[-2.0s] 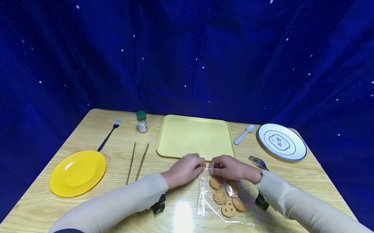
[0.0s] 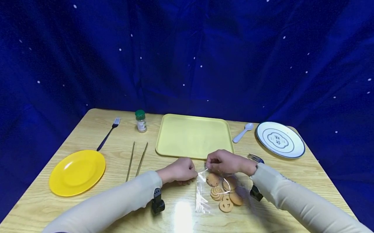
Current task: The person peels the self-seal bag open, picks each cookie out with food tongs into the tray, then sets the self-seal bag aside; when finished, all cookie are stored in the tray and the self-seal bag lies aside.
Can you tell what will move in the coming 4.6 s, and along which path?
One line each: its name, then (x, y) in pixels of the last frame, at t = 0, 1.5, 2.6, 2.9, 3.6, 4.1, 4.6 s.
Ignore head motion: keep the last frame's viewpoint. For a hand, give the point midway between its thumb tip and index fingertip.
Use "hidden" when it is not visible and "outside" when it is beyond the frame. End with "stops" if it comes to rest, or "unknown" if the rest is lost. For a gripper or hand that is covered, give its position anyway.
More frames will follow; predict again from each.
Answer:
clear self-seal bag: (223, 193) (221, 189) (217, 187) (218, 187) (215, 188) stops
plain round cookie: (230, 184) (229, 184) (224, 181) stops
left hand: (192, 173) (196, 182) (189, 195) (190, 197) (183, 183) (192, 184) (195, 181)
right hand: (208, 165) (217, 166) (223, 166) (229, 168) stops

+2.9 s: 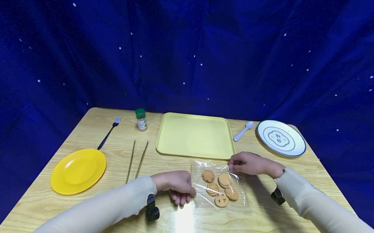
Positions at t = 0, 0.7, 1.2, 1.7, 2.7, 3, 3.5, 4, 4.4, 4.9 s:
metal food tongs: (133, 173) (133, 173) (133, 173) (133, 173) (133, 173) (133, 173) (133, 173) (133, 173) (131, 176) (137, 160)
smiley face cookie: (221, 201) (220, 200) (220, 200) (220, 199) (220, 192) stops
left hand: (191, 195) (183, 182) (192, 182) (196, 179) (201, 167) (202, 166) (189, 165) (138, 168) (135, 173) (139, 162)
right hand: (229, 166) (231, 165) (230, 165) (231, 165) (219, 163) (217, 166) stops

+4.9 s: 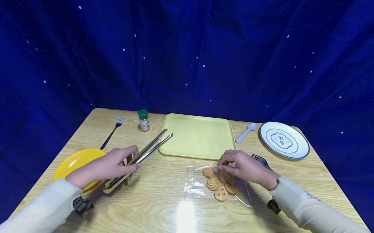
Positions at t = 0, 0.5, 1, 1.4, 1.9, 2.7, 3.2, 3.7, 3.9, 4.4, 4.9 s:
metal food tongs: (139, 160) (146, 182) (166, 175) (176, 172) (169, 174) (147, 139) (159, 133) (155, 133) (147, 143) (151, 177) (164, 177)
chocolate chip cookie: (208, 172) (208, 172) (208, 172) (211, 171) (207, 172) (179, 128) (181, 123) stops
left hand: (141, 163) (149, 181) (168, 176) (174, 174) (168, 176) (150, 143) (161, 135) (158, 135) (152, 143) (152, 179) (165, 180)

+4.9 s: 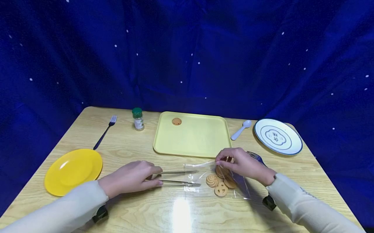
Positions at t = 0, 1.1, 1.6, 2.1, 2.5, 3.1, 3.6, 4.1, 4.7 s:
metal food tongs: (160, 177) (176, 178) (175, 179) (153, 171) (150, 144) (172, 132) (175, 132) (167, 137) (145, 176)
swirl cookie: (212, 181) (212, 181) (211, 181) (190, 169) (185, 135) (195, 125) stops
left hand: (161, 179) (176, 180) (174, 181) (154, 173) (153, 147) (174, 135) (176, 136) (171, 140) (148, 179)
right hand: (216, 161) (216, 163) (220, 164) (221, 162) (222, 162) (224, 163) stops

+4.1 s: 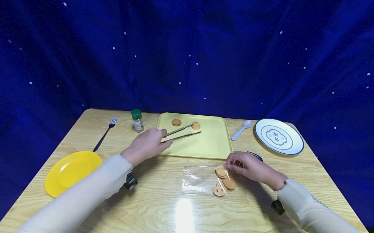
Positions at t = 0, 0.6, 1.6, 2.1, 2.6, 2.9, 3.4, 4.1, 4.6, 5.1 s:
metal food tongs: (167, 138) (144, 178) (182, 172) (185, 172) (175, 173) (155, 176) (155, 148) (192, 134) (193, 134) (165, 140)
plain round cookie: (221, 170) (221, 170) (219, 171) (218, 170) (211, 169) (194, 174) (190, 139) (214, 128) stops
left hand: (170, 141) (147, 180) (180, 174) (182, 175) (173, 176) (154, 179) (157, 153) (192, 139) (193, 138) (168, 146)

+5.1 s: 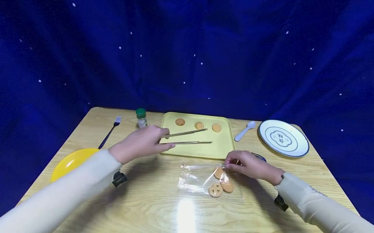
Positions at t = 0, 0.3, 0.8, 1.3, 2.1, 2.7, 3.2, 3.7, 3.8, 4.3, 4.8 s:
metal food tongs: (168, 139) (142, 160) (154, 175) (182, 170) (165, 169) (143, 146) (150, 146) (139, 146) (135, 154) (144, 176) (170, 182)
plain round cookie: (219, 173) (219, 173) (219, 173) (219, 173) (202, 171) (173, 137) (179, 138) stops
left hand: (171, 145) (147, 163) (156, 177) (181, 174) (165, 171) (145, 150) (153, 150) (143, 151) (140, 157) (146, 179) (168, 183)

